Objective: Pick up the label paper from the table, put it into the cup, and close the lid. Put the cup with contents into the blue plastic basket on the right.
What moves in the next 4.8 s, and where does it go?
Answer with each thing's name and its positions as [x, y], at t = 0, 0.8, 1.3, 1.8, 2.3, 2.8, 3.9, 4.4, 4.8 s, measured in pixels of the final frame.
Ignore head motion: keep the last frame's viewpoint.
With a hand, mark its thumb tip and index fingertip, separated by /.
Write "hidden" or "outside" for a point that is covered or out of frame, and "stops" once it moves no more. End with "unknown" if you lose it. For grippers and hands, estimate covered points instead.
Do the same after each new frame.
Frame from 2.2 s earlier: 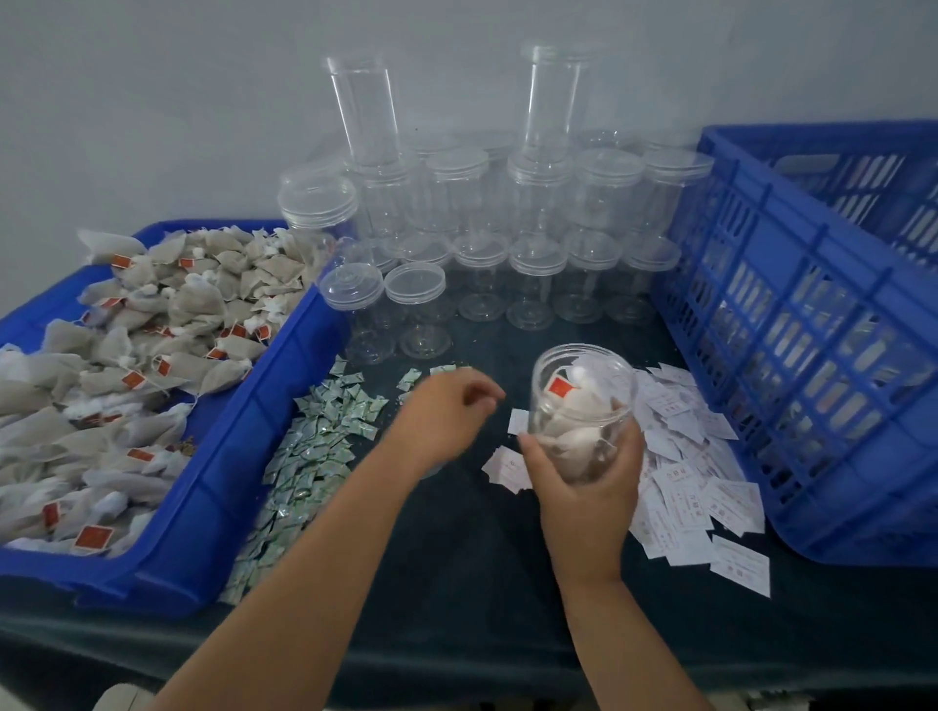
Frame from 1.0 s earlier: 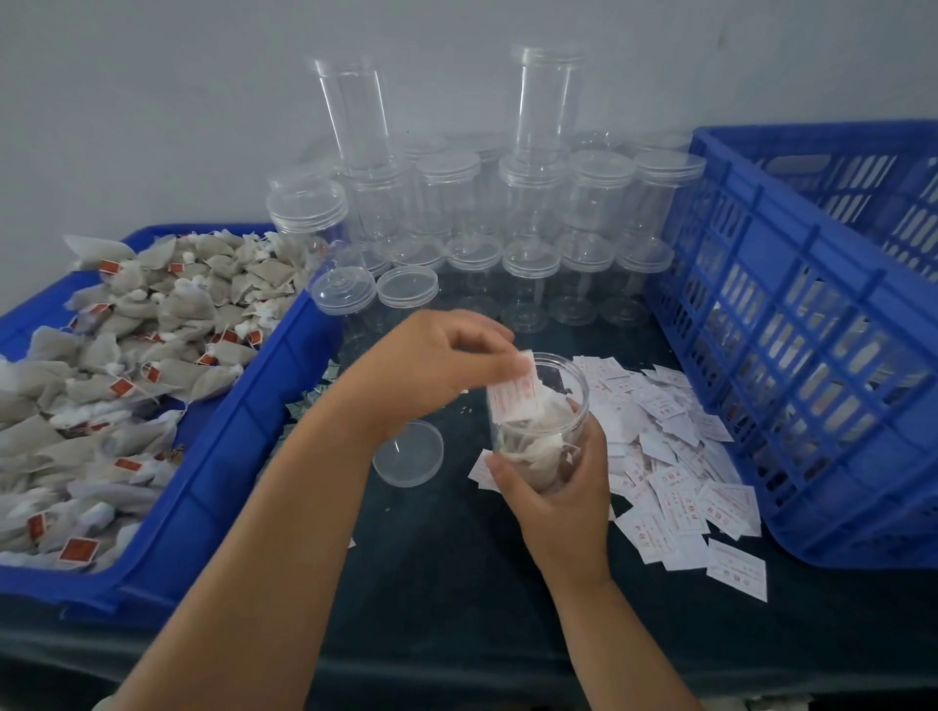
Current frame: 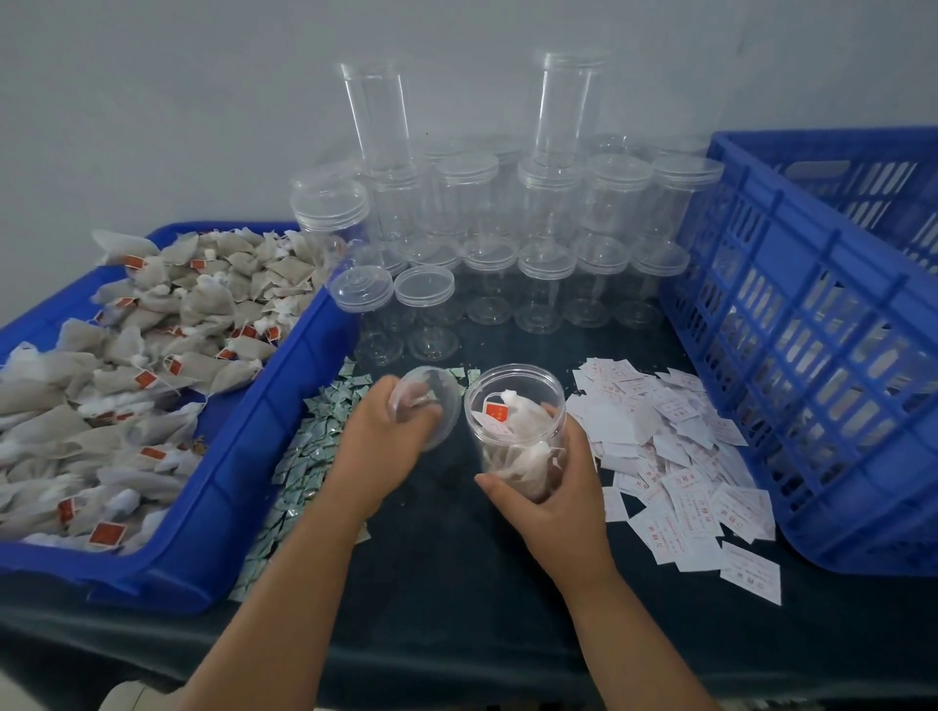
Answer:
clear plastic cup: [517, 434] [524, 451] [500, 454] [501, 475] [502, 474] [638, 435] hidden hidden hidden
clear round lid: [427, 406] [520, 426] [493, 407] [507, 410] [510, 408] [680, 387] hidden hidden hidden
left hand: [435, 411]/[424, 406] [586, 486]/[561, 414] [548, 436]/[505, 353] [561, 436]/[518, 347] [516, 418]/[506, 359] [599, 339]/[655, 343] [707, 382]/[718, 384] [664, 372]/[670, 374] [524, 395]/[522, 413]
right hand: [480, 472]/[534, 404] [480, 483]/[501, 431] [461, 490]/[495, 431] [472, 489]/[492, 431] [483, 470]/[492, 429] [613, 461]/[645, 340] outside outside [590, 353]/[590, 369]

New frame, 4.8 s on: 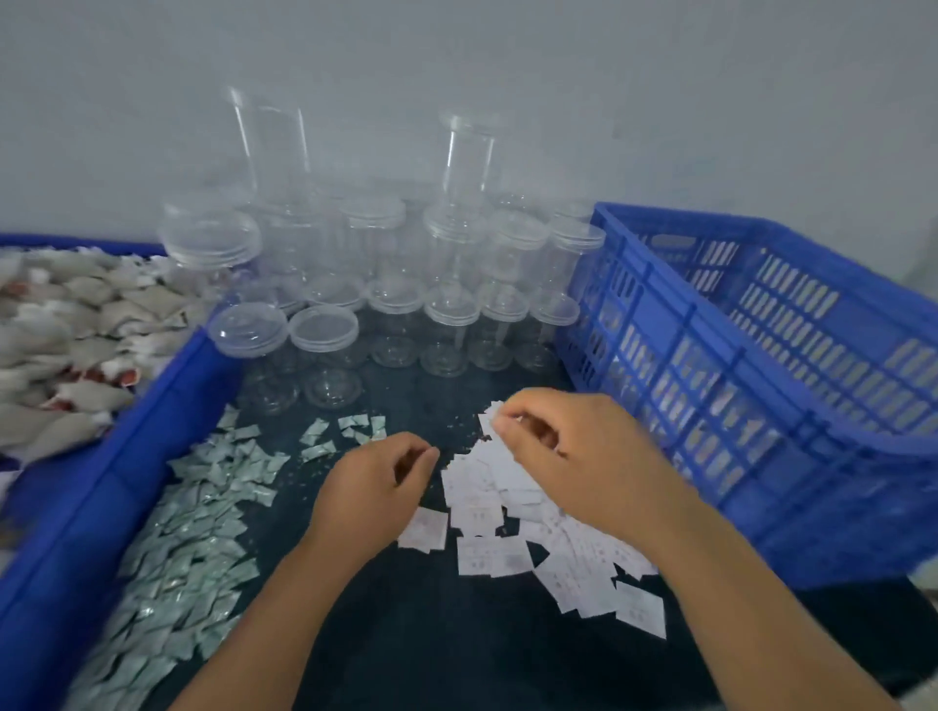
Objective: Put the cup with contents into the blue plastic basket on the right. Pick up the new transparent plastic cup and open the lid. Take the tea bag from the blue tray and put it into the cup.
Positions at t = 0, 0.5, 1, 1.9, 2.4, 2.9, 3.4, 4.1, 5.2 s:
clear plastic cup: [328, 361] [328, 361] [376, 365] [418, 505] [448, 475] [415, 488] [420, 501] [418, 500] [405, 503]
clear round lid: [324, 325] [324, 325] [371, 318] [402, 470] [343, 528] [333, 538] stops
left hand: [430, 449]/[427, 468] [356, 437]/[372, 476] [327, 433]/[354, 462] [444, 474]/[430, 440] [340, 470]/[348, 502] [333, 456]/[316, 452] [97, 410]/[89, 379] [196, 362]/[180, 286] [79, 464]/[61, 464]
right hand: [496, 416]/[495, 429] [310, 375]/[378, 327] [350, 370]/[398, 333] [362, 552]/[399, 490] [390, 515]/[471, 451] [367, 535]/[431, 462] [375, 536]/[422, 466] [370, 577]/[412, 480] [368, 549]/[408, 475]

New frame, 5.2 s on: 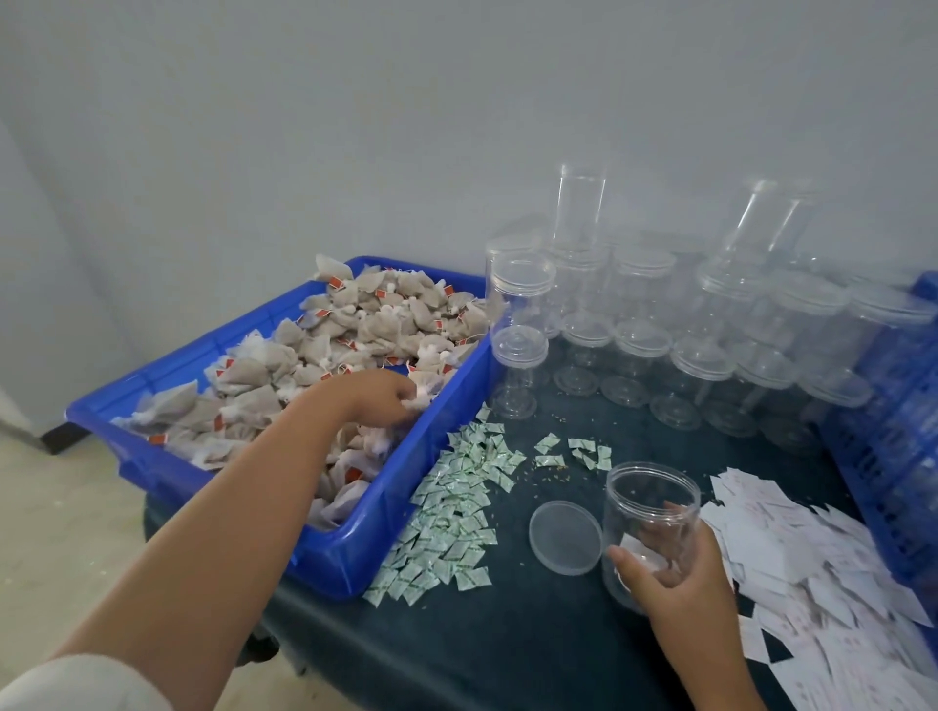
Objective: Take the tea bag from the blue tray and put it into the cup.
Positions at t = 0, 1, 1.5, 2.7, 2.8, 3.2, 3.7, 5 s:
bunch of tea bags: [416, 396] [602, 399] [661, 487] [655, 556] [652, 556] [642, 555] [643, 554] [637, 559]
tea bag with red tag: hidden hidden hidden hidden hidden hidden [397, 335] [625, 522]
left hand: [406, 418]/[398, 414] [609, 389]/[613, 384] [656, 489]/[640, 479] [528, 340]/[517, 362] [457, 359]/[452, 373] [401, 423]/[407, 424] [406, 336]/[407, 364] [387, 438]/[400, 422]
right hand: [609, 560]/[650, 509] [594, 572]/[638, 506] [611, 548]/[658, 504] [606, 565]/[661, 510] [604, 567]/[657, 514] stops

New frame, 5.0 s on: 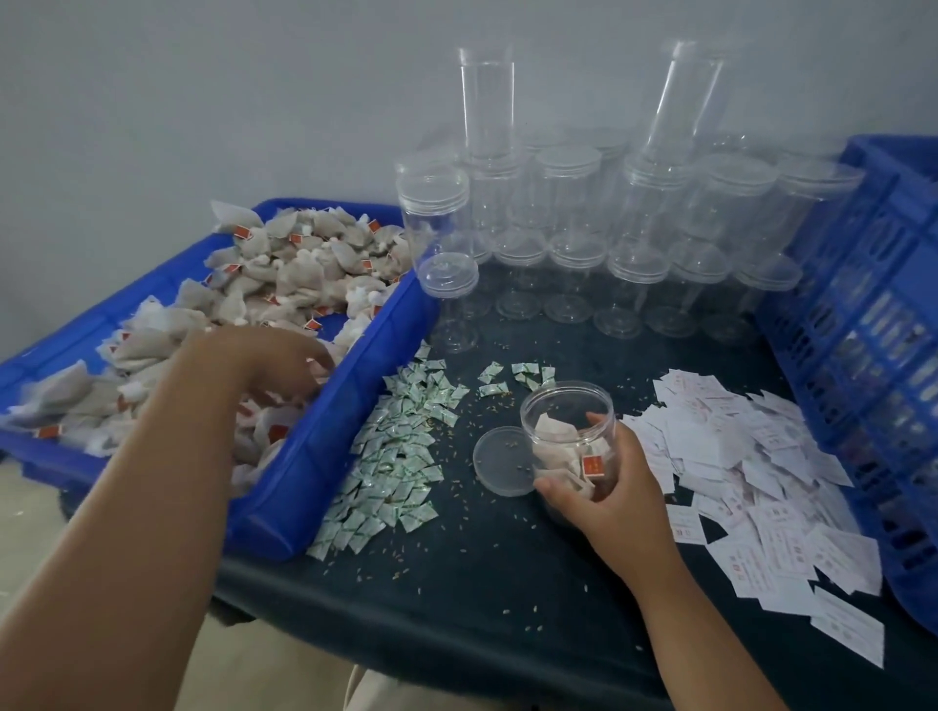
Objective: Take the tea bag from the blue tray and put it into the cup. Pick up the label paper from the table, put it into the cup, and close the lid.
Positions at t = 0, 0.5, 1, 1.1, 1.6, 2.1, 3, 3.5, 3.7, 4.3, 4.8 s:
clear plastic cup: [570, 446] [568, 446] [568, 447] [566, 445] [575, 446] [572, 448] [585, 443] [729, 430] [699, 426] [649, 427] [623, 432]
tea bag with red tag: hidden [328, 322] [354, 287] [428, 300] [573, 434] [569, 437] [579, 438] [736, 428] [706, 422] [650, 419] [624, 420]
small green sachet: hidden hidden hidden hidden hidden [426, 416] [575, 426] [691, 433] [665, 433] [624, 441] hidden
white label paper: hidden hidden hidden hidden hidden hidden hidden [592, 472] [588, 478] [571, 348] [612, 444]
left hand: [312, 390]/[328, 371] [340, 310]/[298, 325] [369, 271]/[347, 282] [436, 284]/[415, 294] [528, 380]/[534, 386] [429, 423]/[425, 409] [573, 360]/[589, 365] [608, 475]/[591, 445] [605, 463]/[585, 459] [570, 321]/[569, 341] [552, 417]/[528, 392]
right hand: [539, 488]/[579, 416] [537, 486]/[573, 417] [536, 489]/[572, 419] [536, 489]/[572, 419] [541, 485]/[581, 417] [537, 488]/[575, 419] [541, 484]/[593, 409] [670, 427]/[761, 423] [646, 432]/[719, 423] [597, 449]/[667, 406] [570, 462]/[640, 408]

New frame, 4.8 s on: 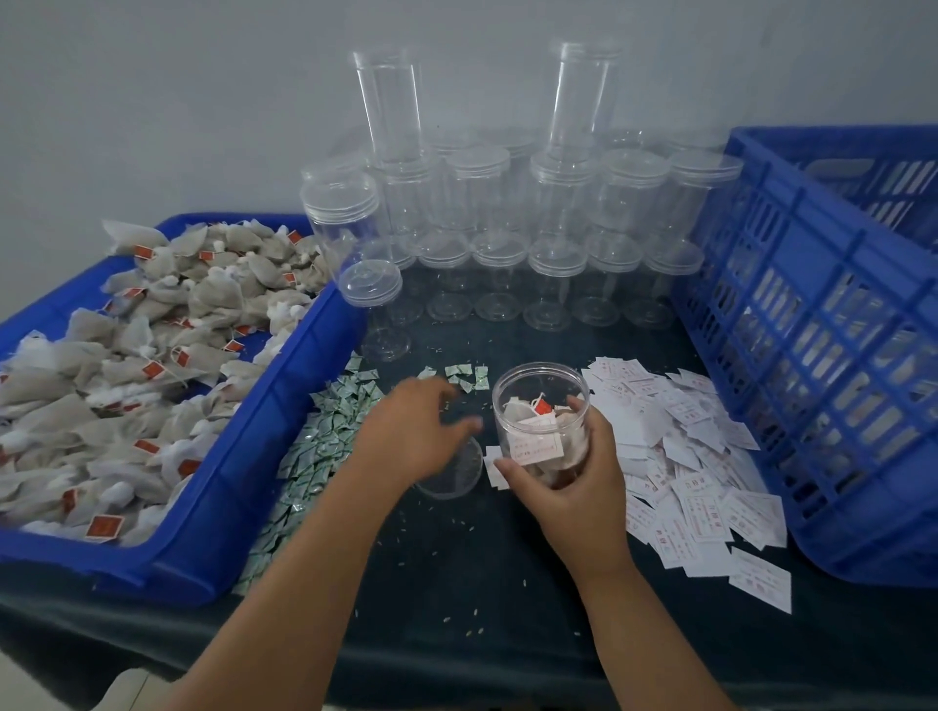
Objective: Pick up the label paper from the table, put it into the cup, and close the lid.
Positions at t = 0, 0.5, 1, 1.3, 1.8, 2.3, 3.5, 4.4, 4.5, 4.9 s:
clear plastic cup: [544, 425] [532, 433] [502, 445] [511, 455] [516, 487] [517, 485] [545, 440] outside outside [858, 227]
clear round lid: [450, 465] [442, 420] [443, 405] [498, 410] [522, 434] [526, 436] [561, 403] hidden hidden hidden
tea bag with red tag: [544, 413] [530, 419] [499, 433] hidden hidden hidden hidden hidden hidden hidden
white label paper: [535, 438] [526, 447] [499, 461] [505, 468] [516, 485] [523, 491] hidden outside outside hidden
left hand: [482, 418]/[458, 394] [455, 405]/[443, 412] [435, 353]/[462, 354] [530, 418]/[528, 373] [569, 452]/[568, 432] [570, 451]/[562, 438] [516, 362]/[554, 348] [678, 369]/[698, 375] [673, 367]/[694, 373] [648, 359]/[664, 366]
right hand: [496, 461]/[558, 400] [489, 475]/[544, 403] [466, 493]/[511, 416] [465, 490]/[505, 419] [488, 490]/[503, 433] [486, 498]/[503, 439] [520, 469]/[550, 345] outside outside [842, 262]/[881, 208]

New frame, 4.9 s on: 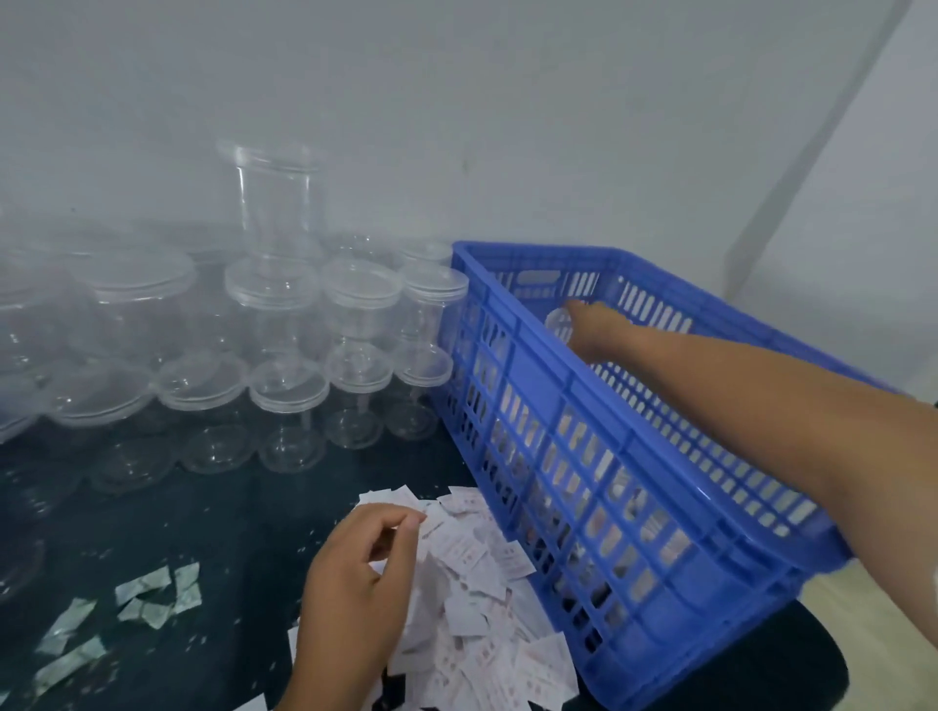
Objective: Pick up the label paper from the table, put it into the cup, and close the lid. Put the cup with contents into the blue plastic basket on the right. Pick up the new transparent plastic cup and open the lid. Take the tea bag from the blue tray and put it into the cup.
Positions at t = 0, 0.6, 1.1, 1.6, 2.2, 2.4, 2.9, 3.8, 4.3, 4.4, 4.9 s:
left hand: [409, 520]/[428, 528] [403, 512]/[416, 517] [405, 514]/[417, 520] outside outside outside/[86, 709] outside outside outside outside outside
right hand: [557, 360]/[572, 312] [540, 307]/[562, 289] [366, 621]/[366, 576] outside outside/[259, 658] outside outside outside outside outside outside

